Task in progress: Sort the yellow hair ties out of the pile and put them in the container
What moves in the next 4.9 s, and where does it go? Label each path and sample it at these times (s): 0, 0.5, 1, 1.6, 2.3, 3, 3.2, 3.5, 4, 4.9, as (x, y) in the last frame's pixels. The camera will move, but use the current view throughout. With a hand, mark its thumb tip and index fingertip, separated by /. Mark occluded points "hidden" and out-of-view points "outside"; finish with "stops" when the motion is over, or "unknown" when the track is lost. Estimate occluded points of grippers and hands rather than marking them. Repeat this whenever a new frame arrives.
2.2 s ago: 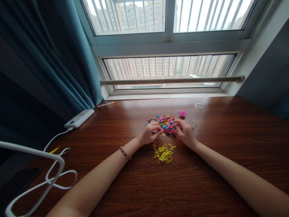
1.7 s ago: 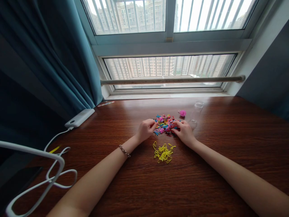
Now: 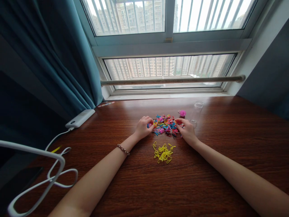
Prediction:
yellow hair tie: hidden hidden hidden hidden hidden hidden hidden (150, 122) (151, 123) (167, 142)
left hand: (153, 125)/(153, 125) (153, 123)/(153, 125) (152, 121)/(152, 123) (155, 124)/(155, 127) (152, 120)/(152, 124) (152, 120)/(153, 122) (151, 120)/(152, 120) (150, 120)/(152, 120) (151, 123)/(153, 122) (167, 143)/(168, 144)
right hand: (177, 124)/(175, 121) (178, 123)/(175, 121) (177, 123)/(174, 122) (178, 124)/(174, 120) (179, 124)/(178, 120) (179, 123)/(179, 118) (180, 121)/(181, 116) (178, 120)/(182, 117) (175, 126)/(175, 123) (172, 126)/(168, 124)

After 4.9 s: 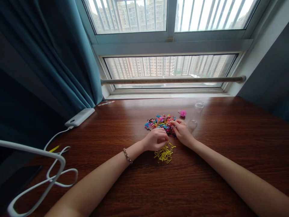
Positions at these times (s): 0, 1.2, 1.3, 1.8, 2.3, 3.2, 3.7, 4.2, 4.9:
yellow hair tie: hidden hidden hidden hidden (176, 123) (168, 135) hidden hidden hidden
yellow hair tie: hidden hidden hidden hidden hidden hidden (155, 124) (155, 122) (167, 139)
left hand: (168, 143)/(169, 145) (153, 123)/(153, 124) (153, 122)/(153, 123) (152, 120)/(152, 123) (151, 120)/(151, 122) (154, 126)/(153, 127) (156, 127)/(155, 127) (155, 124)/(155, 124) (167, 139)/(167, 140)
right hand: (173, 126)/(169, 124) (178, 124)/(176, 123) (178, 123)/(176, 122) (180, 122)/(180, 118) (177, 124)/(176, 122) (171, 134)/(171, 135) (172, 132)/(170, 135) (180, 121)/(176, 123) (177, 127)/(172, 126)

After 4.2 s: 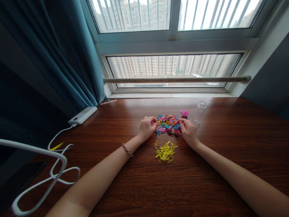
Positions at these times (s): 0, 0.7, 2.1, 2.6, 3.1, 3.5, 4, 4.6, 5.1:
yellow hair tie: (157, 122) (168, 139) hidden hidden hidden hidden hidden hidden hidden
left hand: (156, 123)/(157, 124) (169, 139)/(169, 140) (157, 123)/(159, 122) (158, 124)/(160, 124) (156, 122)/(157, 123) (170, 141)/(171, 142) (157, 123)/(159, 119) (154, 121)/(155, 121) (152, 118)/(152, 117)
right hand: (182, 121)/(178, 123) (179, 126)/(174, 126) (183, 124)/(176, 120) (174, 140)/(166, 143) (178, 130)/(169, 127) (167, 133)/(165, 125) (176, 124)/(171, 122) (179, 122)/(178, 120) (179, 122)/(180, 121)

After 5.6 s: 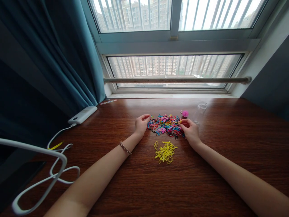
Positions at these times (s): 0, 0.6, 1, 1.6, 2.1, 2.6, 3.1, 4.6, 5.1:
yellow hair tie: (180, 122) (180, 121) (181, 120) (180, 121) (170, 135) hidden hidden hidden hidden
left hand: (152, 117)/(151, 116) (151, 116)/(151, 116) (152, 117)/(153, 117) (153, 117)/(153, 118) (155, 120)/(155, 123) (157, 121)/(158, 127) (155, 125)/(155, 126) (153, 121)/(155, 120) (154, 123)/(157, 120)
right hand: (178, 123)/(180, 123) (179, 121)/(180, 122) (181, 121)/(181, 122) (181, 122)/(179, 121) (171, 136)/(167, 137) (172, 134)/(167, 140) (170, 130)/(167, 129) (171, 135)/(167, 135) (170, 145)/(165, 145)

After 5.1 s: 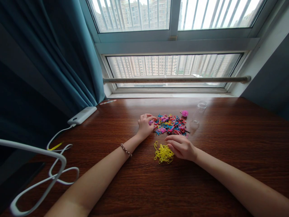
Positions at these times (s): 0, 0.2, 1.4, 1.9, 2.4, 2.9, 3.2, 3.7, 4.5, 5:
yellow hair tie: hidden hidden hidden (168, 124) (173, 122) (177, 123) (177, 122) (178, 123) (172, 134) (156, 174)
left hand: (154, 123)/(157, 120) (157, 126)/(159, 125) (169, 137)/(171, 133) (160, 126)/(162, 125) (159, 126)/(160, 125) (157, 125)/(159, 124) (157, 124)/(159, 123) (154, 122)/(156, 122) (156, 122)/(156, 123) (162, 125)/(161, 131)
right hand: (170, 145)/(165, 145) (173, 133)/(167, 131) (176, 124)/(173, 122) (171, 129)/(168, 125) (177, 124)/(174, 122) (178, 124)/(178, 124) (178, 123)/(179, 122) (180, 123)/(178, 123) (174, 132)/(172, 135) (177, 125)/(175, 125)

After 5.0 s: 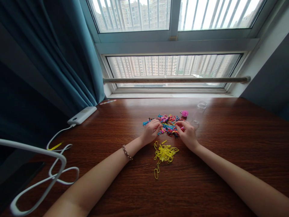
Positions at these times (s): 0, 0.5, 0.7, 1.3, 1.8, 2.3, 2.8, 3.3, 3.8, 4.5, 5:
yellow hair tie: hidden hidden hidden (177, 123) (176, 124) (163, 144) hidden hidden hidden hidden hidden
yellow hair tie: hidden hidden hidden hidden hidden hidden hidden hidden (176, 124) (170, 130) (165, 137)
left hand: (162, 125)/(161, 131) (164, 129)/(162, 135) (156, 121)/(157, 122) (159, 126)/(158, 127) (156, 125)/(158, 123) (155, 123)/(157, 122) (155, 121)/(157, 122) (155, 122)/(155, 122) (154, 122)/(154, 122) stops
right hand: (177, 126)/(175, 125) (173, 130)/(173, 130) (175, 131)/(174, 131) (178, 123)/(178, 122) (178, 124)/(176, 124) (167, 148)/(161, 142) (166, 134)/(165, 126) (172, 127)/(168, 125) (178, 124)/(176, 123) (172, 129)/(171, 130) (168, 138)/(166, 139)

